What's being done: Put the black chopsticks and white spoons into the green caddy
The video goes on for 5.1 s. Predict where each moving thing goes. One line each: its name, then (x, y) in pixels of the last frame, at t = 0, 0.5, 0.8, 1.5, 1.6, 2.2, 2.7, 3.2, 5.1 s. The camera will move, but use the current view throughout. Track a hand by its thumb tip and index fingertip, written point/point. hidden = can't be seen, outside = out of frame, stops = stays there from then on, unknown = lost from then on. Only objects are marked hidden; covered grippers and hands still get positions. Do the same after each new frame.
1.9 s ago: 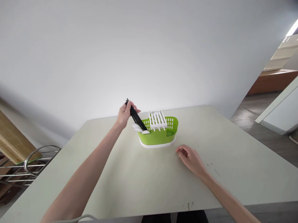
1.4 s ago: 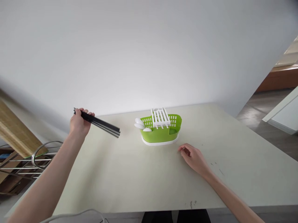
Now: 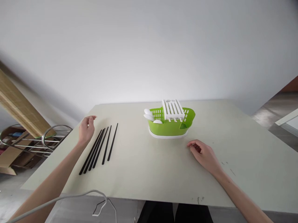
white spoon: (158, 122) (158, 122) (158, 122) (157, 119) (156, 116) (104, 127) (103, 141) (106, 141) (107, 140)
left hand: (92, 118)/(97, 118) (129, 122)/(130, 120) (153, 125)/(148, 107) (161, 120)/(161, 120) (159, 115)/(159, 116) (108, 111)/(109, 116) (107, 127)/(104, 135) (111, 128)/(106, 135) (153, 115)/(146, 103)

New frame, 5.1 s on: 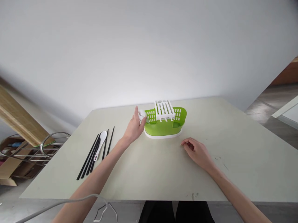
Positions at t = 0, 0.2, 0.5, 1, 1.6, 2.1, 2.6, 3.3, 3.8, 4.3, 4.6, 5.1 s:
white spoon: (142, 117) (144, 119) (149, 119) (150, 118) (109, 119) (103, 148) (103, 152) (108, 148) (112, 145) stops
white spoon: (143, 113) (143, 113) (143, 113) (143, 113) (143, 113) (143, 113) (143, 113) (143, 113) (144, 115) (143, 115) (136, 111) (107, 128)
left hand: (146, 117)/(139, 106) (149, 120)/(141, 105) (154, 120)/(151, 105) (152, 119)/(152, 118) (100, 100)/(103, 110) (116, 130)/(113, 135) (114, 134)/(110, 136) (135, 117)/(130, 119) (147, 115)/(141, 108) (146, 114)/(144, 108) (133, 103)/(132, 97) (110, 118)/(113, 117)

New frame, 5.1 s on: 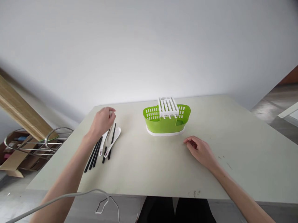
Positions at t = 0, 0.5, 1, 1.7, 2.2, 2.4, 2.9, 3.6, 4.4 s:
white spoon: (110, 124) (108, 139) (107, 141) (109, 137) stops
green caddy with white top: (167, 118) (167, 118) (167, 118) (167, 118) (153, 115) (139, 110) (115, 107) stops
left hand: (113, 114)/(115, 113) (112, 130)/(114, 124) (114, 128)/(113, 125) (173, 119)/(175, 104) (158, 114)/(157, 105) (140, 107)/(138, 100) (111, 103)/(110, 98) (152, 132)/(153, 133) (153, 132)/(154, 138)

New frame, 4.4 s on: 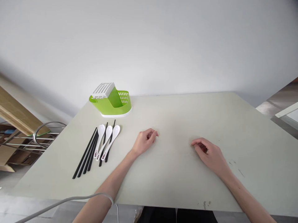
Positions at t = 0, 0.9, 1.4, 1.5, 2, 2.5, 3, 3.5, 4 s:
bunch of black chopsticks: (90, 152) (90, 152) (90, 152) (90, 152) (90, 152) (90, 152) (90, 152) (90, 152) (95, 141)
left hand: (157, 132)/(157, 138) (157, 134)/(158, 140) (158, 134)/(158, 140) (158, 134)/(158, 140) (158, 135)/(158, 141) (157, 135)/(158, 141) (118, 136)/(113, 129) (110, 147)/(96, 139) (108, 146)/(96, 140)

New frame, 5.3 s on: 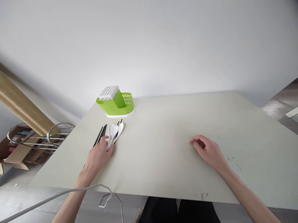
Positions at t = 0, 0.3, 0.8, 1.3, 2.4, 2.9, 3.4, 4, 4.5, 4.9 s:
bunch of black chopsticks: (100, 139) (100, 139) (100, 139) (102, 141) (99, 143) (92, 141) (98, 126) (134, 134) (152, 137) (155, 143)
white spoon: (110, 134) (112, 132) (122, 133) (119, 135) stops
white spoon: (118, 133) (117, 133) (127, 132) (129, 134) stops
white spoon: (114, 134) (115, 132) (124, 133) (122, 138) stops
left hand: (112, 144)/(108, 138) (113, 143)/(112, 138) (120, 145)/(121, 137) (113, 140)/(109, 136) (99, 148)/(97, 147) (91, 149)/(92, 144) (115, 126)/(108, 137) (145, 129)/(138, 142) (154, 133)/(153, 139) (157, 137)/(154, 128)

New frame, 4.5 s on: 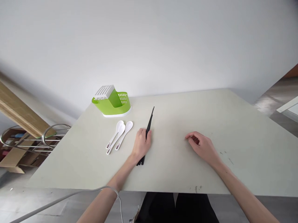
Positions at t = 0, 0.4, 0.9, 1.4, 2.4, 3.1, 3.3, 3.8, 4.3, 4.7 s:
bunch of black chopsticks: (147, 135) (151, 141) stops
white spoon: (115, 134) (115, 134) (115, 134) (120, 132) (170, 129) (178, 129) (181, 128) (180, 136) stops
white spoon: (125, 134) (125, 134) (125, 134) (123, 131) (172, 130) (183, 132) (182, 133) (179, 138) stops
white spoon: (117, 138) (117, 138) (117, 138) (121, 132) (171, 128) (177, 129) (176, 129) (176, 135) stops
left hand: (150, 131)/(150, 137) (153, 136)/(150, 126) (129, 132)/(123, 123) (123, 135)/(117, 135) (170, 134)/(166, 136) (180, 137)/(179, 138) (183, 139)/(178, 136) (169, 126)/(164, 122) (114, 94)/(106, 86) (114, 94)/(109, 89)

